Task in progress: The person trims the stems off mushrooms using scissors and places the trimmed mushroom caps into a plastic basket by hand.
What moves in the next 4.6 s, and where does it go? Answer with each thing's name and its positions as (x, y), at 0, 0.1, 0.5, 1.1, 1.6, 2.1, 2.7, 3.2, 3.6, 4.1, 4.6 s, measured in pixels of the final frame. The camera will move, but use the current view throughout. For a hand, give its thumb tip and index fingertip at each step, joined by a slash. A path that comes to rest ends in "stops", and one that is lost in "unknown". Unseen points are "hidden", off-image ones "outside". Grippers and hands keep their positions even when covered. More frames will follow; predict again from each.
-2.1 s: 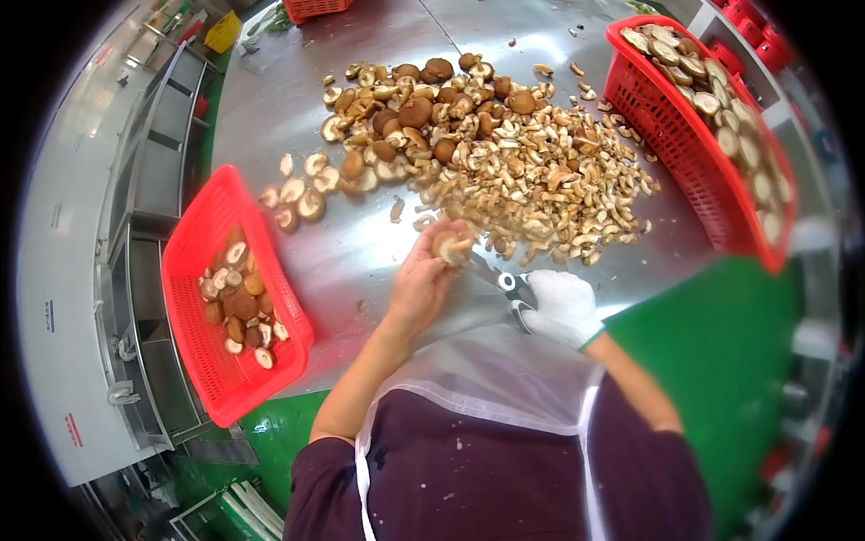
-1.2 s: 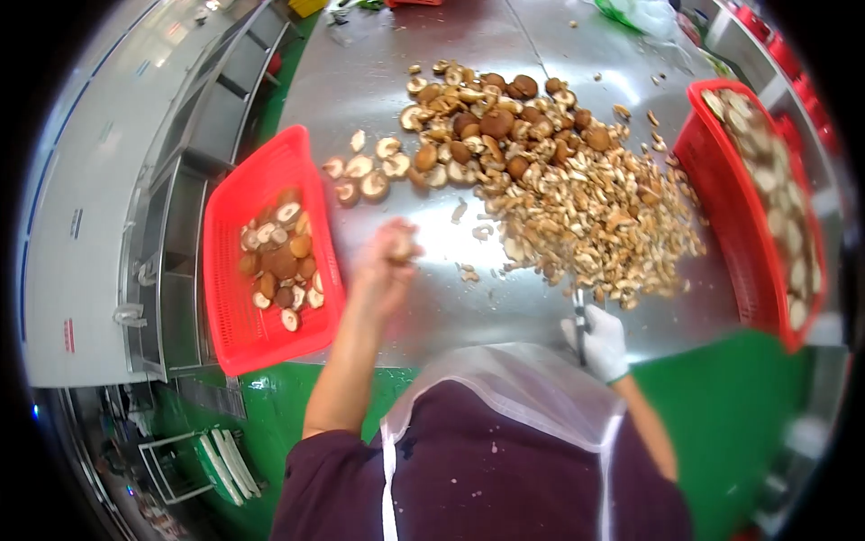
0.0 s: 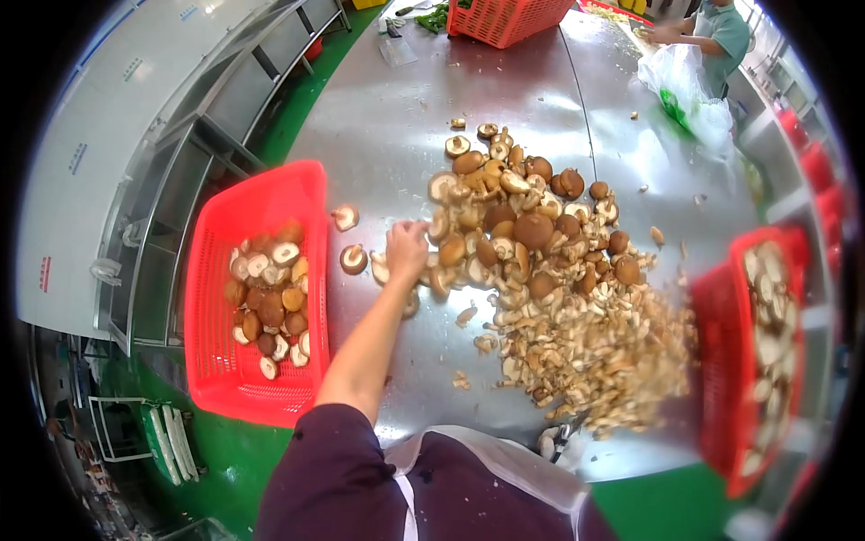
scissors with black and white handles: (564, 436) (563, 436) (562, 434) (562, 436) (546, 440) (538, 464) (532, 465) (541, 457) (537, 444) (543, 449) (538, 444)
shiitake mushroom: hidden hidden hidden hidden (501, 416) (502, 433) (500, 456) (445, 414) hidden hidden hidden
shiitake mushroom: hidden hidden hidden hidden (439, 293) (439, 293) (439, 293) (439, 293) (439, 293) (460, 329) (485, 375)
left hand: (421, 237)/(426, 226) (434, 245)/(429, 233) (446, 216)/(427, 208) (416, 231)/(433, 228) (485, 390)/(514, 398) (506, 406)/(522, 400) (483, 395)/(532, 433) (453, 393)/(465, 383) (365, 314)/(365, 295) (443, 277)/(442, 262) (480, 364)/(490, 343)
right hand: (543, 439)/(549, 439) (542, 436)/(546, 436) (542, 440)/(546, 437) (548, 433)/(549, 433) (540, 455)/(555, 447) (545, 484)/(556, 474) (542, 481)/(553, 475) (531, 475)/(549, 465) (525, 462)/(543, 452) (527, 468)/(546, 456) (535, 461)/(552, 454)

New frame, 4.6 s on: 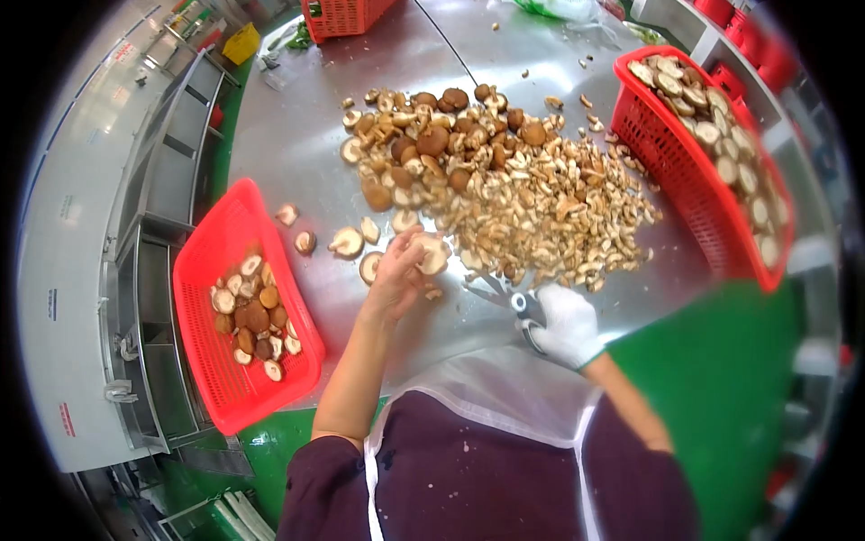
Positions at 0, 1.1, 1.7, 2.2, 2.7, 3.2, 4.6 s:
scissors with black and white handles: (518, 302) (513, 316) (539, 295) (532, 302) (523, 304) (512, 314) (517, 303)
shiitake mushroom: (428, 253) (468, 297) hidden hidden hidden hidden hidden
shiitake mushroom: (398, 242) (398, 242) (398, 242) (437, 248) (481, 285) (456, 296) hidden
shiitake mushroom: (406, 222) (406, 222) (406, 222) (406, 222) (406, 222) (406, 222) (476, 275)
left hand: (416, 243)/(423, 229) (460, 272)/(473, 267) (380, 253)/(373, 236) (446, 254)/(428, 239) (473, 298)/(478, 265) (444, 303)/(449, 275) (473, 290)/(481, 262)
right hand: (525, 320)/(539, 306) (524, 331)/(539, 330) (532, 320)/(548, 311) (527, 323)/(548, 314) (538, 319)/(550, 310) (522, 330)/(535, 328) (530, 320)/(543, 312)

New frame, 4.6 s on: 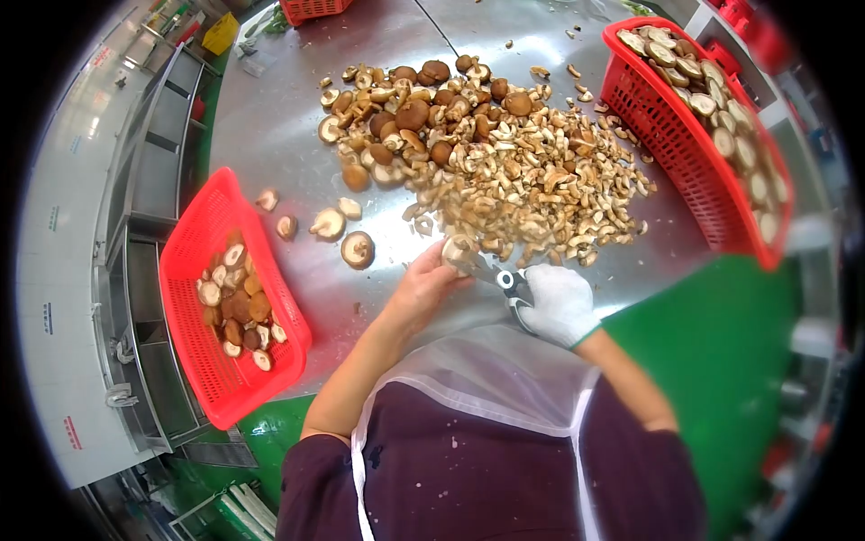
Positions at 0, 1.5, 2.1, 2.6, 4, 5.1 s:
scissors with black and white handles: (504, 280) (523, 290) (508, 278) (519, 283) (525, 282) (517, 286)
shiitake mushroom: (328, 225) (328, 228) (444, 234) (481, 257) hidden hidden
shiitake mushroom: (357, 250) (357, 250) (357, 250) (357, 250) (363, 239) (458, 273)
left hand: (456, 268)/(465, 238) (332, 218)/(330, 215) (436, 236)/(435, 213) (476, 277)/(486, 239) (359, 251)/(354, 236) (460, 291)/(461, 253)
right hand: (518, 298)/(533, 289) (519, 313)/(539, 307) (516, 303)/(533, 296) (533, 301)/(547, 293) (519, 305)/(539, 300) (537, 298)/(550, 287)

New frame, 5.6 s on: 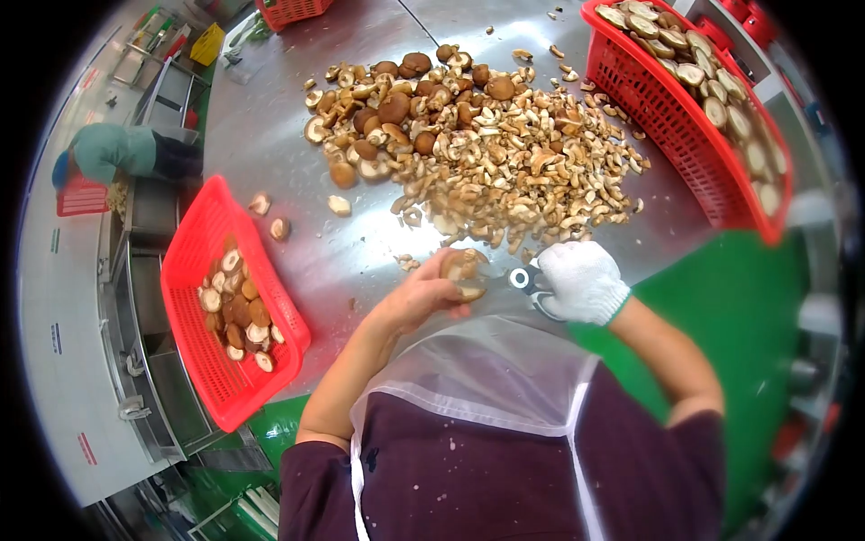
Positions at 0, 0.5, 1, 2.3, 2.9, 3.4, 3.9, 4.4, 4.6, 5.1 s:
scissors with black and white handles: (519, 277) (513, 282) (532, 281) (529, 268) (506, 277) (504, 277) (529, 267) (508, 266) (506, 271) (490, 274)
shiitake mushroom: (464, 273) (440, 271) hidden hidden hidden hidden hidden hidden hidden hidden
shiitake mushroom: (259, 203) (259, 203) (259, 203) (369, 189) (438, 239) (458, 242) (263, 262) hidden hidden hidden
shiitake mushroom: (280, 229) (280, 229) (280, 229) (280, 229) (280, 229) (280, 229) (280, 229) (352, 239) (365, 236) (439, 246)
left hand: (460, 292)/(471, 258) (435, 283)/(443, 256) (232, 284)/(202, 272) (377, 200)/(371, 188) (432, 244)/(432, 217) (456, 259)/(459, 220) (256, 264)/(258, 243) (350, 243)/(331, 236) (372, 243)/(356, 236) (426, 257)/(443, 235)
right hand: (540, 289)/(552, 276) (527, 295)/(542, 290) (516, 289)/(527, 284) (511, 280)/(525, 274) (521, 300)/(536, 294) (516, 298)/(535, 297) (517, 291)/(539, 287) (503, 292)/(523, 285) stops

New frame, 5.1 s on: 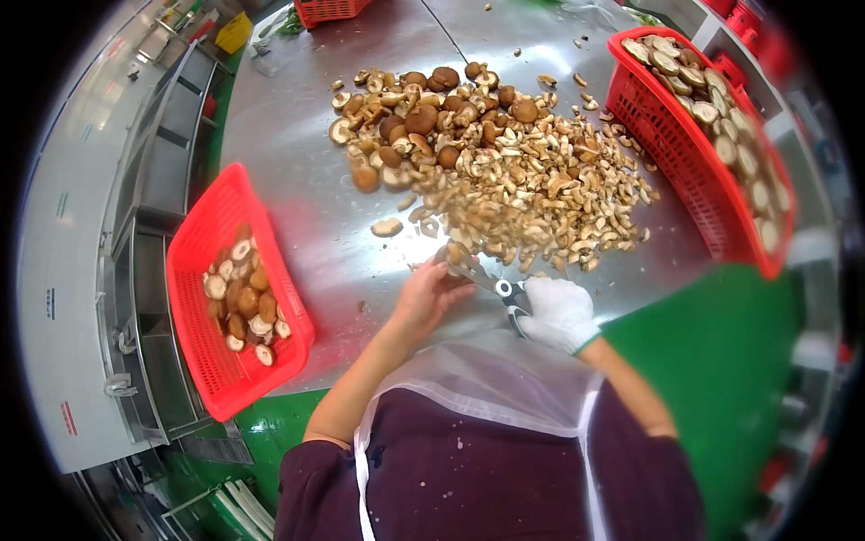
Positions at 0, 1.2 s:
shiitake mushroom: (456, 257) (466, 272)
left hand: (443, 266)/(461, 247) (464, 290)/(477, 265)

